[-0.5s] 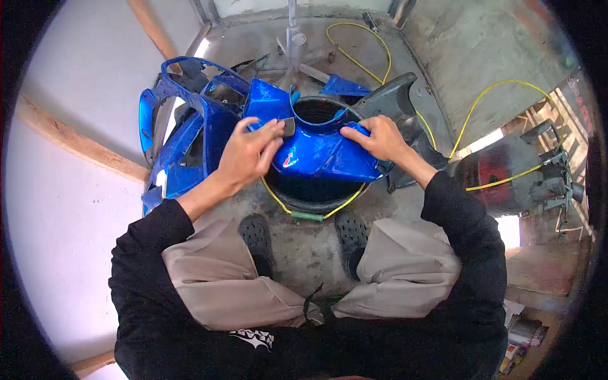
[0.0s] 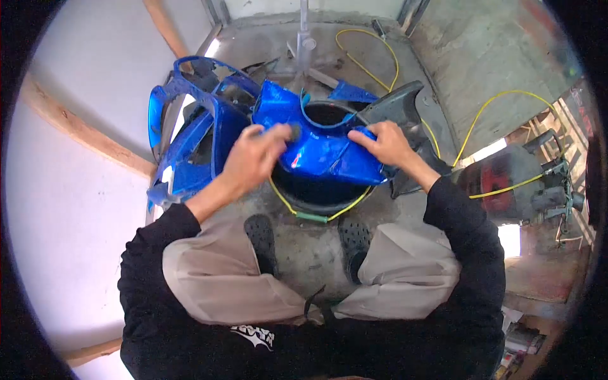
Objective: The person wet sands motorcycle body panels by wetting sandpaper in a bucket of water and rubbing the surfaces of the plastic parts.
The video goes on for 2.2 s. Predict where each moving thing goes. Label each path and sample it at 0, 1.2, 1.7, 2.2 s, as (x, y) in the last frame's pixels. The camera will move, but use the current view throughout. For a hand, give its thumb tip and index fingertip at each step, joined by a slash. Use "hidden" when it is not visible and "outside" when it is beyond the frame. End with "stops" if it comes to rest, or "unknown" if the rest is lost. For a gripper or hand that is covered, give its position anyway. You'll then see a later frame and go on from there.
small piece of sandpaper: (294, 133) (315, 153) (322, 161) (339, 156)
left hand: (283, 154)/(288, 136) (298, 167)/(312, 151) (302, 173)/(319, 156) (320, 168)/(335, 152)

